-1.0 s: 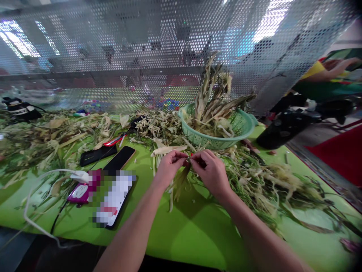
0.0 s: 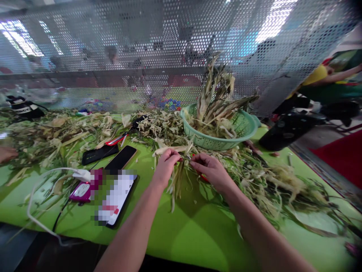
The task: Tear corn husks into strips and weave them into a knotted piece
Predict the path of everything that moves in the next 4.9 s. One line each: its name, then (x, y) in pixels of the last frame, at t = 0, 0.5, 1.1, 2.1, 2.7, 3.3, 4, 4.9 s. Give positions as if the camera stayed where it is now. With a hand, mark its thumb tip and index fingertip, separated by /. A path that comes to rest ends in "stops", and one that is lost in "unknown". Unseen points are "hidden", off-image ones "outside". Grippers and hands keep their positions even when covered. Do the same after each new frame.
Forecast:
knotted corn husk strips: (184, 162) (184, 160) (185, 161) (193, 159) (191, 161) (191, 158) (188, 156) (176, 152)
left hand: (180, 156)/(179, 158) (176, 155)/(175, 157) (180, 154)/(178, 157) (194, 163)/(192, 160) (193, 163)/(192, 163) (188, 164)/(190, 161) (188, 158)/(188, 160) (180, 153)/(179, 158)
right hand: (189, 162)/(192, 163) (207, 156)/(210, 159) (204, 152)/(209, 158) (197, 157)/(199, 159) (193, 159)/(194, 159) (190, 162)/(196, 165) (197, 159)/(196, 154) (216, 158)/(212, 158)

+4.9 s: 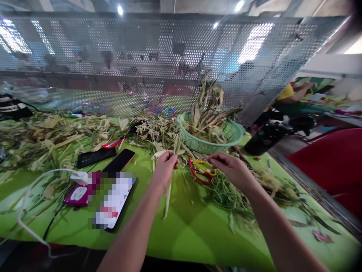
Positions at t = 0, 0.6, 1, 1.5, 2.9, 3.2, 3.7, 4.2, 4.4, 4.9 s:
knotted corn husk strips: (175, 155) (171, 155) (168, 155) (170, 155) (173, 156) (174, 158) (183, 156) (190, 158) (193, 150) (201, 157)
red and yellow scissors: (199, 170) (206, 169) (210, 170) (207, 167) (206, 166) (207, 171) (238, 172) stops
left hand: (179, 155)/(177, 160) (174, 152)/(173, 156) (172, 151)/(171, 155) (171, 152)/(172, 153) (174, 152)/(173, 154) (172, 151)/(170, 153) (177, 153)/(174, 152) (188, 164)/(188, 165) (185, 159)/(188, 164) (200, 169)/(196, 170)
right hand: (210, 160)/(207, 160) (215, 175)/(206, 161) (209, 176)/(205, 165) (206, 169)/(205, 159) (205, 167)/(204, 158) (211, 168)/(206, 159) (192, 163)/(189, 158) (204, 157)/(199, 154) (218, 143)/(223, 131) (211, 151)/(210, 154)

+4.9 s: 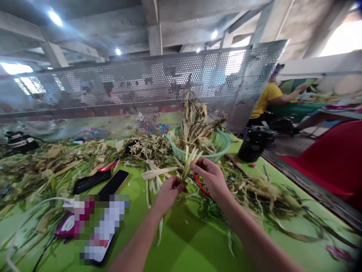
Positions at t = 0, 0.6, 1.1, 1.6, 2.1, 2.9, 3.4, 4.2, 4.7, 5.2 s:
knotted corn husk strips: (186, 171) (172, 172) (177, 172) (176, 173) (169, 174) (177, 174) (176, 172) (175, 175) (172, 173) (171, 174)
left hand: (187, 183)/(185, 185) (175, 174)/(175, 175) (174, 179)/(177, 175) (171, 175)/(174, 178) (167, 170)/(171, 175) (175, 175)/(177, 179) (174, 174)/(175, 180) (174, 174)/(175, 175) (173, 172)/(169, 165) (175, 175)/(176, 175)
right hand: (192, 164)/(194, 167) (184, 181)/(177, 175) (179, 184)/(172, 173) (181, 188)/(174, 174) (179, 189)/(175, 185) (183, 171)/(183, 174) (184, 169)/(190, 182) (180, 174)/(180, 179) (182, 173)/(184, 174) (176, 188)/(174, 184)

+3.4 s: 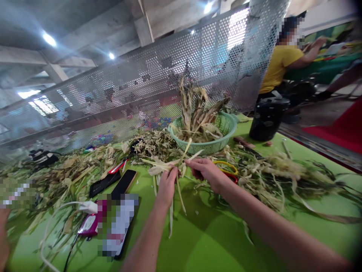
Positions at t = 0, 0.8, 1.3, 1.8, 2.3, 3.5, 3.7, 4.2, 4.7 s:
knotted corn husk strips: (179, 165) (178, 167) (175, 166) (174, 167) (176, 168) (172, 165) (172, 166) (175, 167) (181, 165)
left hand: (177, 167)/(179, 173) (177, 166)/(179, 167) (175, 165)/(172, 158) (177, 167)/(179, 167) (180, 171)/(179, 168) (174, 165)/(171, 161) (175, 166)/(168, 157) (177, 167)/(174, 164) (181, 170)/(179, 166)
right hand: (185, 160)/(194, 173) (183, 166)/(184, 171) (184, 165)/(187, 165) (181, 180)/(178, 177) (181, 174)/(178, 173) (181, 177)/(174, 175) (180, 177)/(173, 177) (179, 172)/(179, 174) (181, 170)/(185, 172)

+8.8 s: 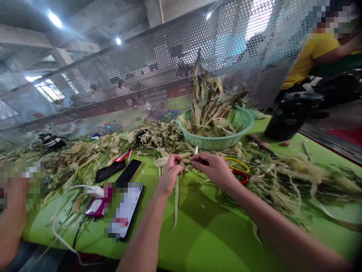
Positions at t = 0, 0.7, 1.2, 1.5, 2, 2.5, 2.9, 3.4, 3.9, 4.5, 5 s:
left hand: (183, 167)/(182, 161) (182, 161)/(183, 160) (182, 161)/(182, 160) (183, 162)/(183, 161) (185, 164)/(185, 162) (185, 164)/(187, 164) (186, 166)/(187, 166) (191, 168)/(187, 166) (191, 167)/(187, 165) (185, 162)/(181, 157) (185, 160)/(185, 157)
right hand: (192, 162)/(189, 163) (192, 161)/(191, 162) (192, 162)/(190, 163) (192, 166)/(191, 166) (191, 164)/(192, 168) (191, 165)/(192, 168) (193, 166)/(190, 166) (193, 166)/(186, 165) (193, 162)/(190, 161) (183, 170)/(182, 170) (186, 169)/(191, 175)

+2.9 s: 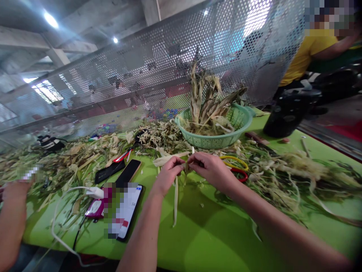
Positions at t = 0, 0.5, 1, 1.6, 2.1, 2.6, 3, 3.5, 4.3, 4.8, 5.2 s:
knotted corn husk strips: (187, 165) (188, 162) (187, 161) (184, 158) (183, 157) (176, 157) (184, 160) (181, 160) (187, 167) (192, 168) (196, 171)
left hand: (185, 166)/(185, 166) (190, 167)/(186, 166) (190, 166)/(186, 164) (184, 161)/(179, 156) (184, 159)/(183, 156) (176, 156)/(173, 152) (182, 157)/(185, 157) (181, 157)/(181, 162) (198, 178)/(194, 177) (202, 175)/(202, 178) (208, 184)/(211, 189)
right hand: (192, 165)/(189, 165) (192, 165)/(185, 164) (192, 161)/(188, 161) (181, 169)/(181, 169) (185, 169)/(190, 174) (182, 178)/(189, 182) (189, 157)/(190, 165) (193, 159)/(194, 157) (192, 163)/(185, 155) (189, 162)/(191, 163) (192, 158)/(194, 159)

